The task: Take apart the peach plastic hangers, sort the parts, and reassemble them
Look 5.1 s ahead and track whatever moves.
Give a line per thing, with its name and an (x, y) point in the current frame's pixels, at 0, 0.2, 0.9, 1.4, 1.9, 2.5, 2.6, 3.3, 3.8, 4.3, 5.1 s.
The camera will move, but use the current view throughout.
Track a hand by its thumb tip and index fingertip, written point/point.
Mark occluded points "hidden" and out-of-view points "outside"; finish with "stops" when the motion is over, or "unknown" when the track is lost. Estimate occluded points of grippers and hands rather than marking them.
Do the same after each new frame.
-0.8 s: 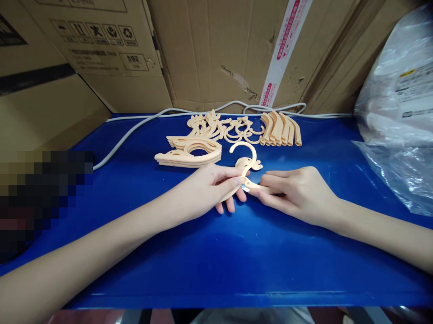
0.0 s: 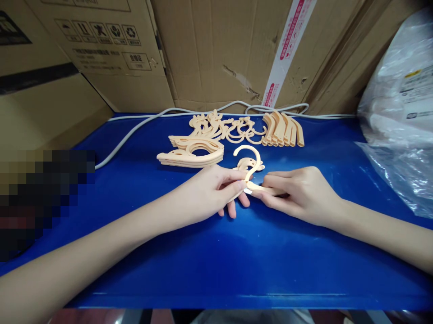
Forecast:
peach folding hanger with hook and two arms: (248, 184) (247, 185) (247, 183) (257, 189) (274, 171) (282, 163) (282, 163) (275, 170) (268, 170) (284, 170) (292, 161)
peach hanger end arm with clip: (242, 167) (242, 167) (242, 167) (242, 167) (242, 167) (242, 167) (242, 167) (242, 174) (240, 173) (237, 168) (238, 180)
left hand: (249, 184)/(256, 196) (248, 195)/(245, 205) (247, 189)/(242, 189) (250, 203)/(246, 196) (251, 207)/(268, 184) (248, 193)/(249, 180) (250, 199)/(253, 177) (232, 183)/(240, 175) (231, 177)/(231, 178) (236, 168)/(230, 164) (242, 189)/(226, 193)
right hand: (258, 193)/(277, 201) (256, 195)/(279, 199) (274, 188)/(270, 192) (268, 181)/(259, 180) (272, 162)/(274, 162) (277, 151)/(272, 144) (277, 150)/(271, 143) (269, 158)/(266, 154) (256, 188)/(259, 188) (257, 196)/(264, 194) (261, 188)/(256, 178)

